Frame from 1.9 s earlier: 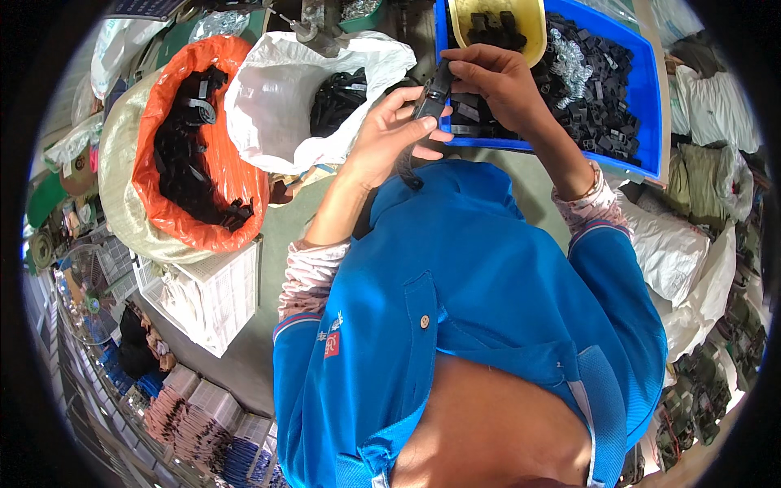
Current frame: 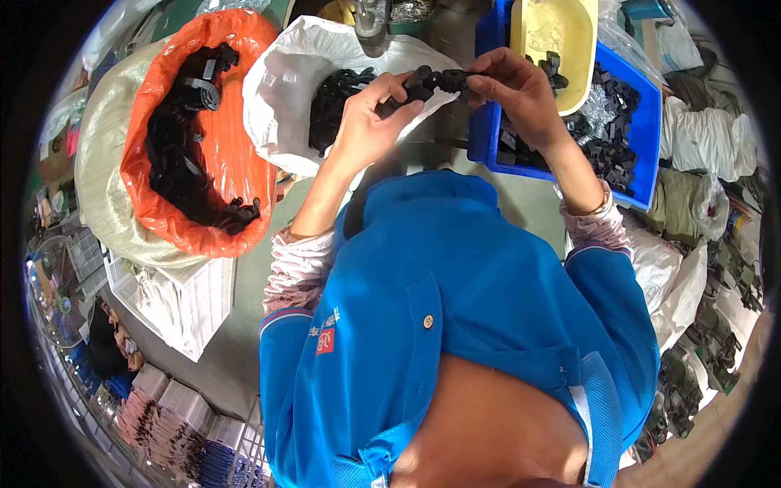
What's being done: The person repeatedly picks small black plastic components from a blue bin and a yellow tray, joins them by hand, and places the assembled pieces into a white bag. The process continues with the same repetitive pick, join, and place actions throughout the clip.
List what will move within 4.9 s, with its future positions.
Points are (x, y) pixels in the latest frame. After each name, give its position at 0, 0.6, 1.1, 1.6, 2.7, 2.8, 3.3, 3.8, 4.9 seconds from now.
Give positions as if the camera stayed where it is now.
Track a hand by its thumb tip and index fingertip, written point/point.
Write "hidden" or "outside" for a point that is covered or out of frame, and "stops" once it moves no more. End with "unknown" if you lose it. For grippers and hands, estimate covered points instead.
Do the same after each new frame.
black curved plastic handle: (405, 93) (367, 81) (349, 46) (356, 14) (328, 62) (330, 92) (342, 110) (324, 114) (314, 111)
black plastic connector piece: (455, 81) (423, 62) (392, 38) (389, 10) (364, 47) (362, 71) (362, 88) (324, 78) (312, 70)
left hand: (416, 106)/(401, 103) (376, 97)/(360, 93) (345, 63)/(349, 43) (354, 32)/(358, 8) (331, 71)/(323, 60) (325, 97)/(320, 93) (341, 115)/(336, 122) (305, 129)/(328, 124) (304, 118)/(323, 110)
right hand: (485, 80)/(480, 64) (420, 71)/(414, 55) (382, 46)/(380, 31) (389, 19)/(390, 10) (365, 35)/(383, 32) (357, 51)/(374, 57) (352, 64)/(378, 72) (412, 1)/outside outside

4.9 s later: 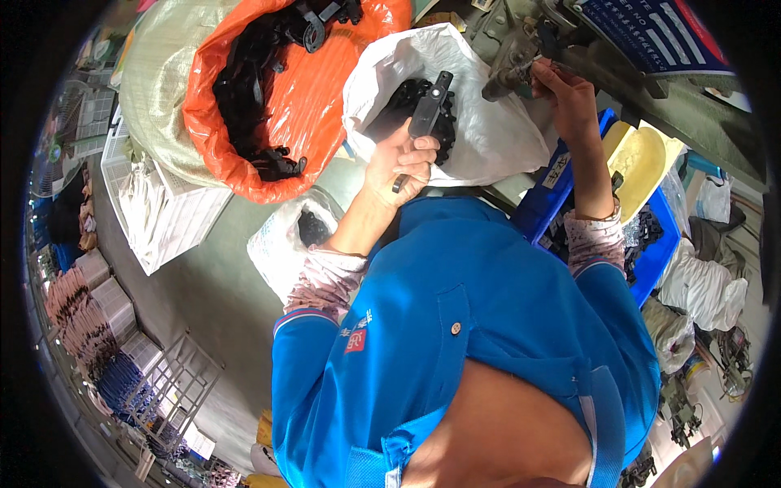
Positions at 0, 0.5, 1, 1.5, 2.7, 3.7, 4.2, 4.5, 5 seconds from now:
black curved plastic handle: (422, 120) (399, 118) hidden hidden hidden hidden hidden hidden hidden
black curved plastic handle: hidden hidden hidden (435, 143) (553, 224) (576, 188) (562, 172) (557, 155) (540, 198)
small metal spring: hidden hidden hidden hidden (584, 237) (588, 194) (577, 186) (574, 174) (582, 181)
small black plastic insert: hidden hidden hidden hidden hidden hidden (585, 196) (582, 183) (598, 180)
left hand: (408, 119)/(431, 124) (407, 128)/(400, 105) (292, 152)/(286, 141) (361, 119)/(361, 121) (552, 226)/(566, 221) (585, 206)/(588, 190) (571, 190)/(572, 185) (570, 180)/(566, 169) (558, 197)/(563, 178)
right hand: (541, 66)/(534, 63) (538, 66)/(533, 64) (537, 132)/(543, 115) (476, 189)/(484, 155) (587, 243)/(586, 237) (604, 203)/(590, 192) (594, 205)/(588, 185) (591, 193)/(586, 176) (614, 188)/(607, 173)

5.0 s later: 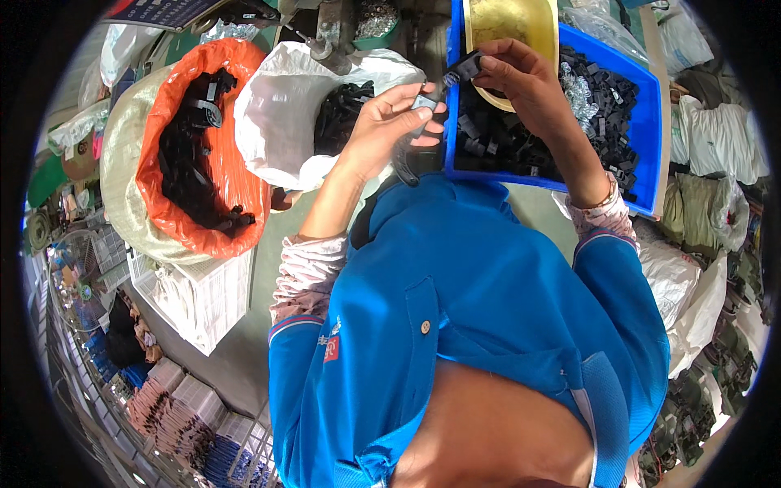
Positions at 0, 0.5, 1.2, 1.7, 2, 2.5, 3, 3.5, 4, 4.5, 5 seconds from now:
black curved plastic handle: (415, 126) (422, 127) (465, 131) (475, 145) (462, 132) (424, 116) (356, 95) (317, 89) (303, 72) (313, 45) (304, 48)
small black plastic insert: (467, 66) (450, 85) hidden hidden hidden hidden hidden hidden hidden hidden hidden
black plastic connector piece: hidden hidden hidden hidden hidden hidden (417, 61) (357, 61) (342, 54) (349, 36) (340, 34)
left hand: (428, 112)/(433, 92) (433, 122)/(436, 102) (475, 144)/(477, 109) (480, 160)/(468, 149) (470, 145)/(452, 146) (431, 122)/(418, 126) (372, 110)/(354, 115) (326, 103)/(307, 107) (306, 85)/(305, 67) (308, 58)/(309, 42) (300, 63)/(296, 52)
right hand: (489, 60)/(475, 53) (459, 82)/(456, 74) (489, 118)/(486, 128) (537, 142)/(532, 140) (579, 138)/(577, 131) (492, 74)/(489, 57) (440, 63)/(428, 50) (363, 71)/(357, 54) (337, 64)/(327, 48) (341, 46)/(342, 33) (386, 29)/(378, 22)

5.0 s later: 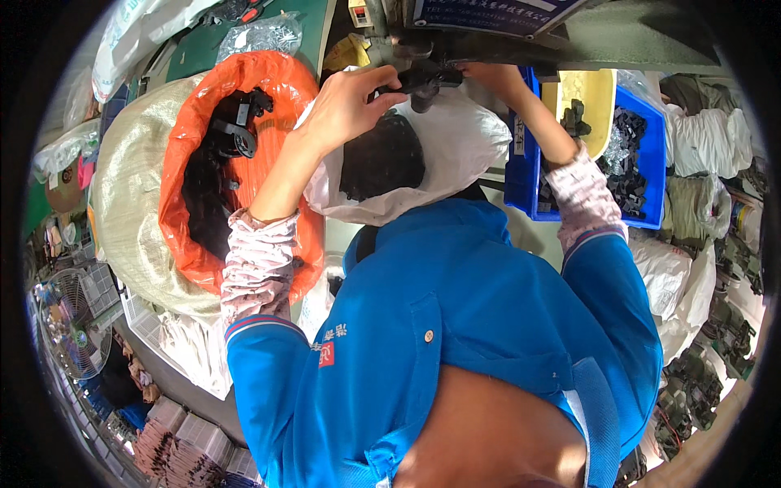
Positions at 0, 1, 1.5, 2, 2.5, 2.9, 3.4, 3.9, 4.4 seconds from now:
black curved plastic handle: hidden (253, 109) (214, 140) (453, 175) (561, 187) (548, 183) (547, 179) (522, 170) (499, 164)
small metal spring: hidden hidden hidden hidden hidden hidden (576, 178) (542, 159) (523, 150)
left hand: (399, 99)/(390, 85) (254, 119)/(242, 110) (209, 149)/(203, 136) (472, 160)/(467, 151) (577, 204)/(572, 187) (564, 187)/(567, 171) (563, 190)/(567, 169) (542, 169)/(539, 146) (518, 156)/(519, 153)
right hand: (456, 68)/(444, 58) (457, 66)/(453, 61) (428, 68)/(424, 67) (559, 185)/(561, 171) (581, 216)/(583, 198) (587, 166)/(585, 161) (586, 182)/(580, 179) (554, 148)/(540, 139) (549, 154)/(534, 141)

